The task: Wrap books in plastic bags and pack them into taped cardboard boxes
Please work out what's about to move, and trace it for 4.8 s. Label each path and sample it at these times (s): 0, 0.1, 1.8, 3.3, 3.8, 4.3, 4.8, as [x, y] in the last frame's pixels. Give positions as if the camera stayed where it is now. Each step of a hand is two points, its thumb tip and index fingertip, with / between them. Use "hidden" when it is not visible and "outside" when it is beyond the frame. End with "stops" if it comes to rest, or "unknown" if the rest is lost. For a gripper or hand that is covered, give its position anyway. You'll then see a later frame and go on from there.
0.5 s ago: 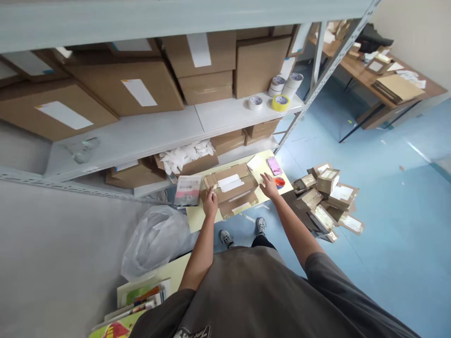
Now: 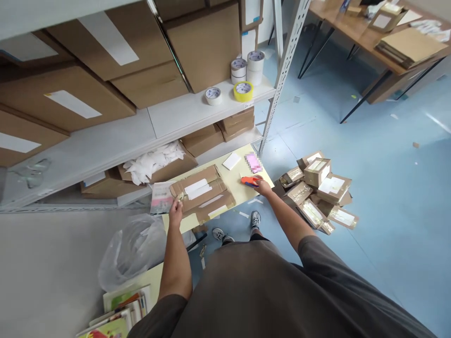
brown cardboard box with white labels: [201, 192] [200, 193] [203, 203] [203, 203] [204, 200] [206, 197] [207, 194]
orange and blue tape dispenser: [251, 181] [251, 181] [185, 197] [213, 180] [213, 179] [213, 179] [224, 174]
left hand: [182, 199]/[180, 196] [181, 199]/[180, 197] [167, 194]/[178, 196] [154, 209]/[159, 208] unknown
right hand: [254, 187]/[252, 182] [253, 189]/[251, 185] [190, 202]/[196, 194] [212, 183]/[225, 177] [213, 182]/[223, 177] [212, 182]/[222, 178] [222, 180]/[230, 175]

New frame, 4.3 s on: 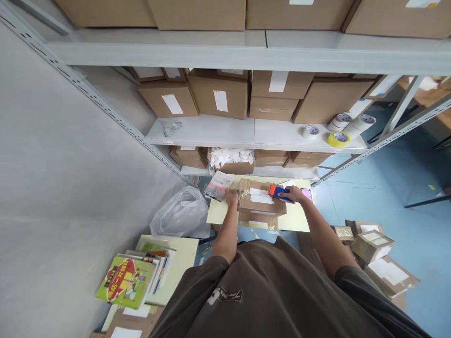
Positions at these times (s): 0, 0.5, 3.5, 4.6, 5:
brown cardboard box with white labels: [259, 203] [260, 201] [262, 199] [263, 185] [260, 192]
orange and blue tape dispenser: [280, 192] [288, 194] [301, 216] stops
left hand: [238, 187]/[237, 187] [245, 188]/[241, 184] [249, 193]/[240, 183] [241, 184]/[235, 178] [246, 203]/[235, 187]
right hand: [277, 194]/[286, 196] [285, 197]/[292, 197] [276, 196]/[281, 194] [292, 192]/[291, 184] [276, 205]/[280, 192]

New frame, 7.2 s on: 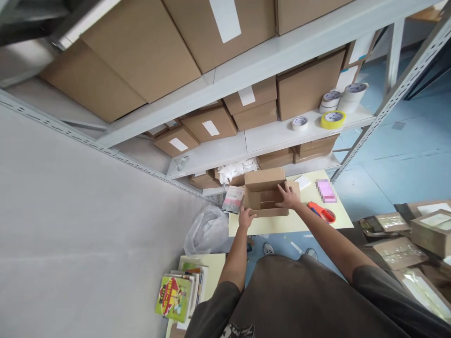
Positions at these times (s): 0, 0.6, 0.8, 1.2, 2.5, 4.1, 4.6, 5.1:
pink and white book in plastic wrap: [233, 199] [233, 199] [233, 199] [233, 199] [224, 199] [270, 195] stops
left hand: [260, 218]/[254, 208] [258, 212]/[252, 204] [262, 215]/[255, 204] [247, 213]/[242, 202] [214, 207]/[213, 204] unknown
right hand: [276, 205]/[278, 185] [276, 195]/[275, 179] [280, 192]/[279, 178] [249, 199]/[247, 188] [224, 201]/[228, 193] [289, 196]/[284, 182] [304, 197]/[308, 187] [290, 215]/[286, 205]

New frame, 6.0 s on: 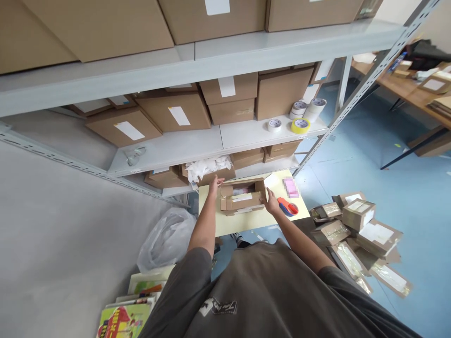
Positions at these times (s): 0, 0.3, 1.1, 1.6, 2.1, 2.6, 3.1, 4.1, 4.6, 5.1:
orange and blue tape dispenser: [288, 207] [288, 207] [288, 205] [285, 196] [246, 191] [245, 196] [245, 195] [249, 190] [245, 190] [244, 191]
left hand: [220, 176]/[222, 178] [226, 190]/[222, 188] [223, 190]/[221, 190] [225, 191]/[222, 191] [225, 191]/[220, 188] [235, 200]/[233, 194] [232, 193]/[234, 194] [215, 197]/[216, 198] [216, 197]/[216, 199] unknown
right hand: [262, 199]/[266, 187] [264, 198]/[267, 185] [287, 214]/[285, 207] [287, 202]/[286, 201] [249, 197]/[248, 190] [249, 202]/[248, 195] [248, 200]/[248, 191] [248, 192]/[257, 190] [243, 192]/[251, 190] [242, 193]/[249, 190]

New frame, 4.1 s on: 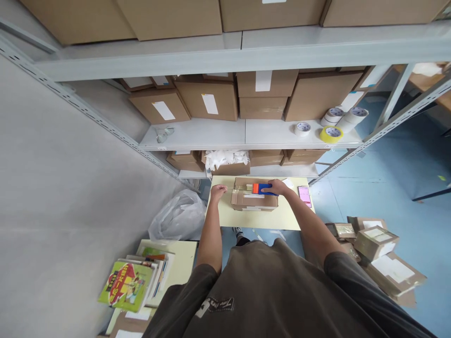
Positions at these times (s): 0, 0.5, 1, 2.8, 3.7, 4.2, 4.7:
brown cardboard box with white labels: [254, 195] [254, 195] hidden [227, 187] [267, 199] [260, 197] [253, 195]
orange and blue tape dispenser: [262, 189] [257, 187] [256, 188] [237, 179] [280, 195] [286, 199] [280, 202]
right hand: [260, 190]/[270, 190] [255, 189]/[263, 189] [253, 190]/[261, 188] [237, 181]/[246, 181] [277, 196]/[286, 195] [285, 199]/[294, 200] [275, 201]/[282, 203]

